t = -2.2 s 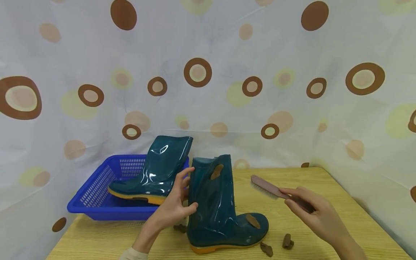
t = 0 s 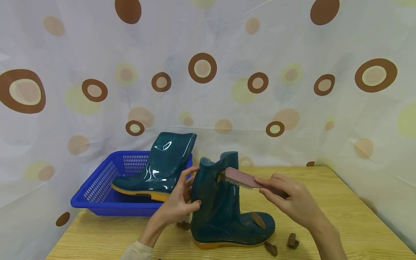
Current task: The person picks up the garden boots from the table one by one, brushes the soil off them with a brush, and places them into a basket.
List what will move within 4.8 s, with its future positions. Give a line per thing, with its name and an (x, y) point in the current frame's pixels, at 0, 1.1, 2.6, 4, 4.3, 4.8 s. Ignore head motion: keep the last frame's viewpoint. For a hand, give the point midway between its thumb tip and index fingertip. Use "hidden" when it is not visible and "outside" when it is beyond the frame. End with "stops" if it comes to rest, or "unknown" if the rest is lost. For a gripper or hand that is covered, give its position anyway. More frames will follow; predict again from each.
pink scrubbing brush: (250, 181) (246, 180) (248, 179) (253, 182) (248, 179) (247, 189)
brown soil clump: (221, 177) (220, 179) (221, 178) (226, 175) (222, 180) (219, 186)

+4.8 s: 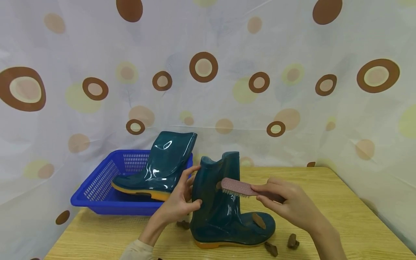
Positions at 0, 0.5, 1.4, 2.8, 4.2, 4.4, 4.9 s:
pink scrubbing brush: (248, 189) (252, 187) (240, 186) (257, 199) (267, 207) (264, 210) (263, 213)
right hand: (258, 191) (264, 190) (252, 190) (266, 198) (274, 205) (273, 207) (273, 210)

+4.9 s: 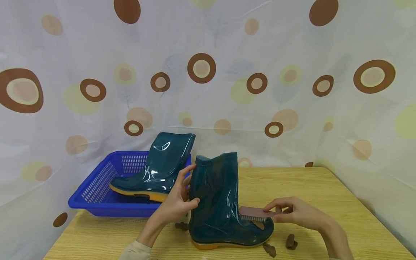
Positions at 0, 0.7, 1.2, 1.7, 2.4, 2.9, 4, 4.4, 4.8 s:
pink scrubbing brush: (261, 214) (270, 214) (269, 210) (271, 215) (276, 208) (275, 214) (275, 217) (280, 213) (270, 218)
right hand: (271, 210) (278, 211) (278, 207) (281, 211) (286, 207) (285, 211) (286, 214) (293, 211) (282, 214)

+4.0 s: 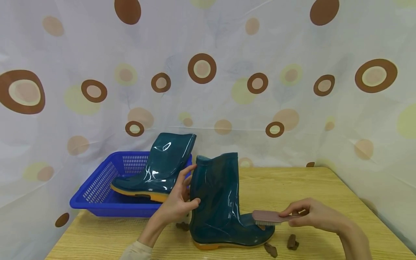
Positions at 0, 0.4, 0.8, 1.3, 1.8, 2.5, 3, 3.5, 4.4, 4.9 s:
pink scrubbing brush: (276, 217) (281, 213) (271, 218) (280, 219) (282, 214) (286, 216) (295, 207) (269, 191) (258, 193) (257, 196)
brown soil clump: (261, 227) (261, 225) (262, 228) (263, 228) (262, 224) (269, 225) (278, 222) stops
right hand: (287, 214) (294, 211) (283, 214) (292, 215) (294, 212) (297, 213) (305, 207) (278, 194) (268, 195) (269, 197)

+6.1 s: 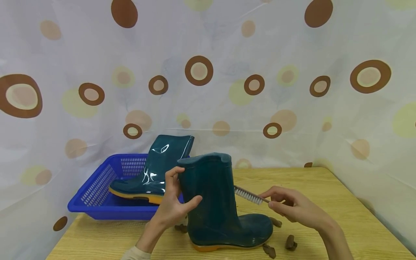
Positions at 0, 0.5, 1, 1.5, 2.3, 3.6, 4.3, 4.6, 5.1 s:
dark green rubber boot: (216, 210) (218, 212) (218, 215) (220, 217) (219, 218) (223, 215) (207, 220) (204, 220) (207, 221)
pink scrubbing brush: (255, 196) (259, 195) (255, 202) (252, 203) (251, 204) (275, 189) (273, 190) stops
left hand: (198, 182) (194, 181) (197, 179) (214, 186) (244, 192) (235, 179) (223, 195) (211, 196) (212, 196)
right hand: (267, 196) (267, 194) (263, 198) (260, 200) (259, 201) (285, 190) (283, 191) stops

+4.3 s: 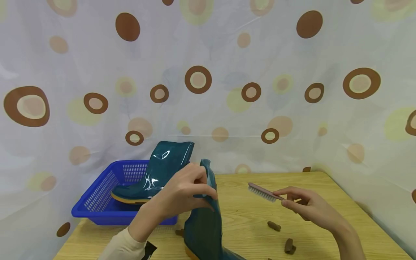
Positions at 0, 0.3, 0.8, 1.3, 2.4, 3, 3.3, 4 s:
dark green rubber boot: (206, 223) (203, 223) (206, 224) (210, 224) (221, 216) (221, 216) (221, 216) (222, 219)
pink scrubbing brush: (270, 194) (268, 194) (267, 194) (266, 195) (278, 180) (275, 180) stops
left hand: (221, 199) (210, 200) (211, 200) (220, 194) (211, 188) (210, 184) (214, 190) (209, 187)
right hand: (281, 195) (278, 195) (278, 195) (277, 196) (289, 185) (287, 186) stops

